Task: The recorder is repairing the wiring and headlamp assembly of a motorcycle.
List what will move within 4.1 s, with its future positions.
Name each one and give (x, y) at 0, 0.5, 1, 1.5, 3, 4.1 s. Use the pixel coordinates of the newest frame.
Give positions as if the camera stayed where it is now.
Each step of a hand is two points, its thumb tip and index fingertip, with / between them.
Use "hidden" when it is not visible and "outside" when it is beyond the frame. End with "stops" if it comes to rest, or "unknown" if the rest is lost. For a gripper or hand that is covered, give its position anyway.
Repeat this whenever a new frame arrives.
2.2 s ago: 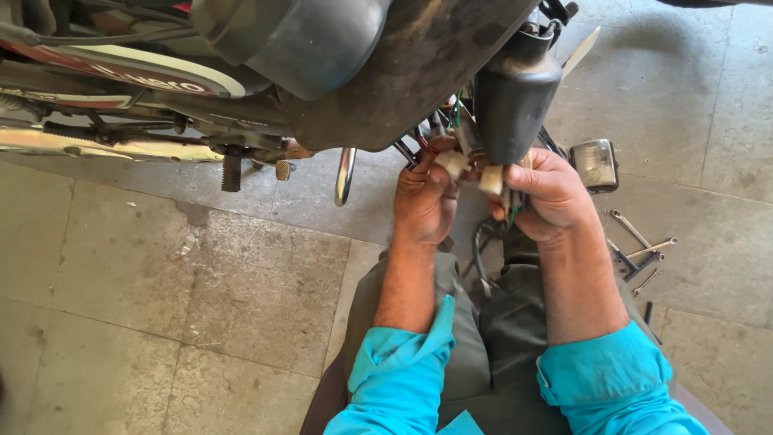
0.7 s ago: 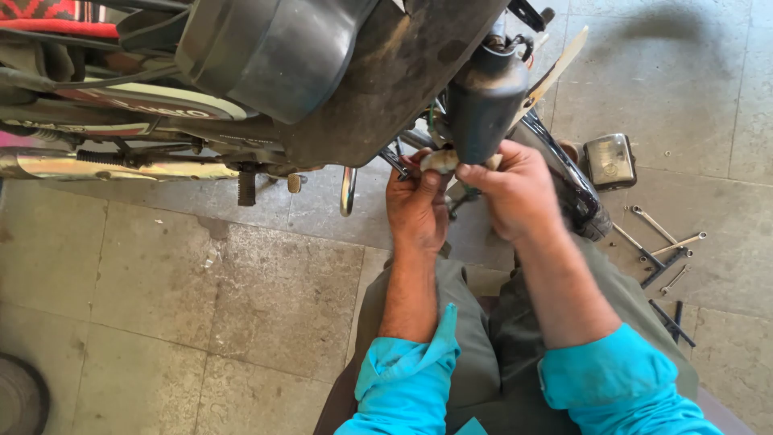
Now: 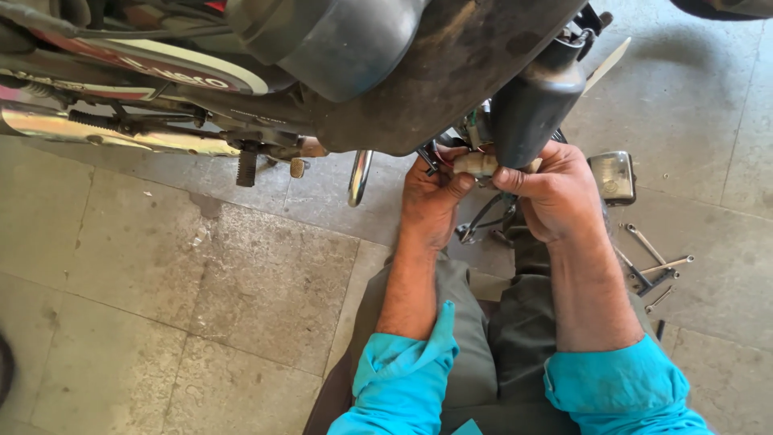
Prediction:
white connector with yellow wires: (488, 166) (495, 164) (488, 165) (488, 168) (497, 170) (470, 174)
black headlamp socket with cable: (466, 233) (466, 233) hidden hidden hidden (515, 272)
left hand: (468, 179)/(461, 150) (459, 164)/(465, 147) (452, 165)/(463, 151) (453, 165)/(470, 153) (455, 172)/(457, 154) (438, 163)/(437, 154)
right hand: (497, 176)/(501, 149) (507, 170)/(509, 154) (497, 172)/(502, 162) (492, 176)/(497, 163) (507, 178)/(509, 173) (545, 213)/(519, 181)

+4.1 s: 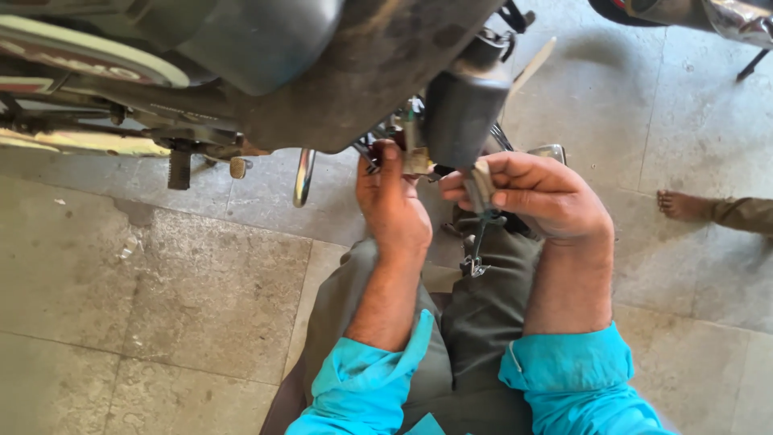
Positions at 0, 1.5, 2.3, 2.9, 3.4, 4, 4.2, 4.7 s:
black rubber wiring boot: (466, 109) (466, 109) (500, 92) (499, 67) (488, 110) (502, 95) (492, 96) (502, 85)
white plastic wire connector: (413, 161) hidden (435, 151) (430, 149) (419, 160) hidden hidden hidden
white connector with yellow wires: (424, 163) hidden (458, 152) (457, 151) (440, 163) hidden hidden hidden
black headlamp socket with cable: (473, 265) hidden hidden hidden hidden (538, 218) stops
left hand: (390, 152)/(388, 143) (412, 146)/(394, 125) (426, 167)/(428, 130) (466, 176)/(444, 131) (438, 206)/(415, 209) (431, 194)/(418, 110) (462, 203)/(436, 88) (453, 182)/(446, 113)
right hand: (500, 201)/(473, 168) (454, 229)/(454, 169) (493, 141)/(540, 58) (527, 113)/(533, 53) (489, 111)/(486, 66) (509, 104)/(497, 71) (509, 94)/(488, 68) (522, 160)/(504, 64)

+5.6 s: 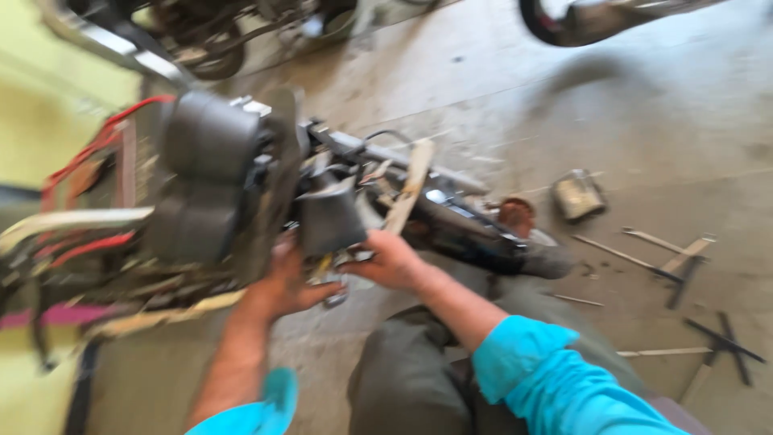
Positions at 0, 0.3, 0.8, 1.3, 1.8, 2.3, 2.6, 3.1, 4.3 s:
black rubber wiring boot: (330, 217) (328, 220) (349, 210) (339, 212) (330, 223) (333, 234) (344, 233) (332, 244) (349, 229)
left hand: (343, 289)/(326, 230) (350, 279)/(337, 235) (363, 260)/(351, 218) (351, 251)/(335, 226) (337, 239)/(312, 227) (344, 249)/(286, 232) (353, 263)/(288, 228) (359, 283)/(286, 230) (389, 250)/(329, 204)
right hand: (344, 272)/(339, 246) (342, 263)/(339, 250) (351, 281)/(350, 223) (347, 197)/(343, 172) (322, 231)/(322, 193) (329, 235)/(338, 212) (344, 224)/(366, 205) (353, 215)/(363, 198) (341, 199)/(342, 197)

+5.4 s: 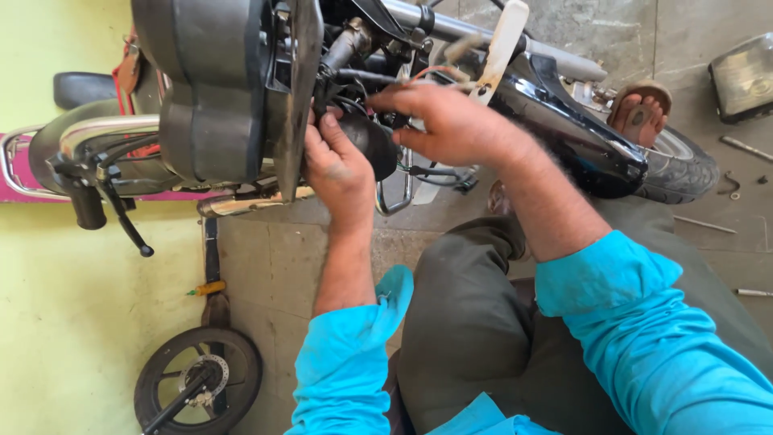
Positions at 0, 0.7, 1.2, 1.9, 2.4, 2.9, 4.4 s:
black rubber wiring boot: (368, 145) (347, 143) hidden hidden hidden hidden (331, 147)
black headlamp socket with cable: hidden hidden hidden hidden (449, 209) (441, 213) (406, 227)
left hand: (328, 115)/(322, 103) (361, 146)/(320, 131) (415, 154)/(350, 98) (350, 139)/(342, 101) (331, 141)/(325, 118) (330, 143)/(334, 121) (336, 147)/(309, 140)
right hand: (395, 137)/(371, 102) (374, 168)/(362, 131) (396, 180)/(385, 149) (406, 165)/(395, 147) (432, 181)/(429, 175) (425, 180)/(416, 164) (395, 157)/(376, 119)

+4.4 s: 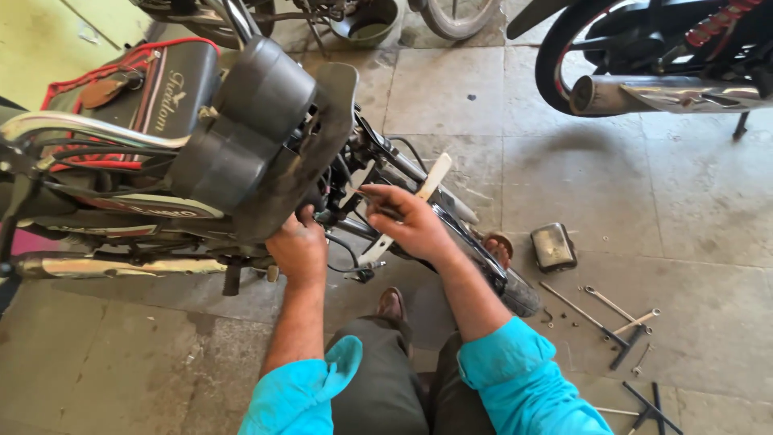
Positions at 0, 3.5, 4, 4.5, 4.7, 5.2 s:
black rubber wiring boot: (309, 205) (351, 208) stops
left hand: (314, 207)/(294, 194) outside/(457, 415) (475, 426)/(478, 418) outside outside/(479, 426) outside/(462, 409)
right hand: (372, 220)/(363, 190) (496, 336)/(495, 306) (356, 235)/(352, 194) (328, 205)/(323, 189) (337, 232)/(326, 207) (458, 253)/(455, 244)

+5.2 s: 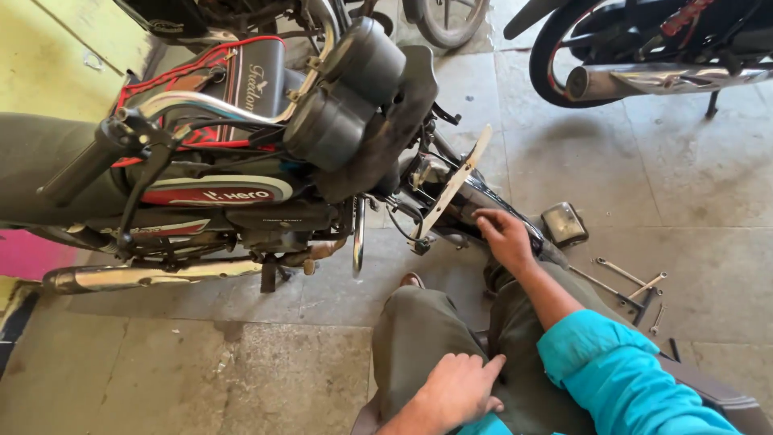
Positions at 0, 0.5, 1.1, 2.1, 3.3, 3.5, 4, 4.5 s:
black headlamp socket with cable: (419, 245) (419, 245) (419, 245) (419, 245) (413, 268) (411, 268) (389, 270) (387, 270)
thin wires with sleeved terminals: hidden (420, 167) (442, 182) (434, 175) (430, 167) stops
left hand: (499, 410)/(499, 355) (497, 398)/(492, 349) (498, 383)/(492, 341) (500, 390)/(491, 347) (422, 279)/(388, 253) (423, 278)/(403, 254) (398, 282)/(370, 255) (397, 277)/(375, 244)
right hand: (478, 223)/(474, 216) (427, 187)/(442, 149) (451, 184)/(433, 164) (448, 192)/(428, 175) (426, 277)/(425, 289) (421, 283)/(425, 293) (415, 271)/(403, 274) (397, 277)/(387, 273)

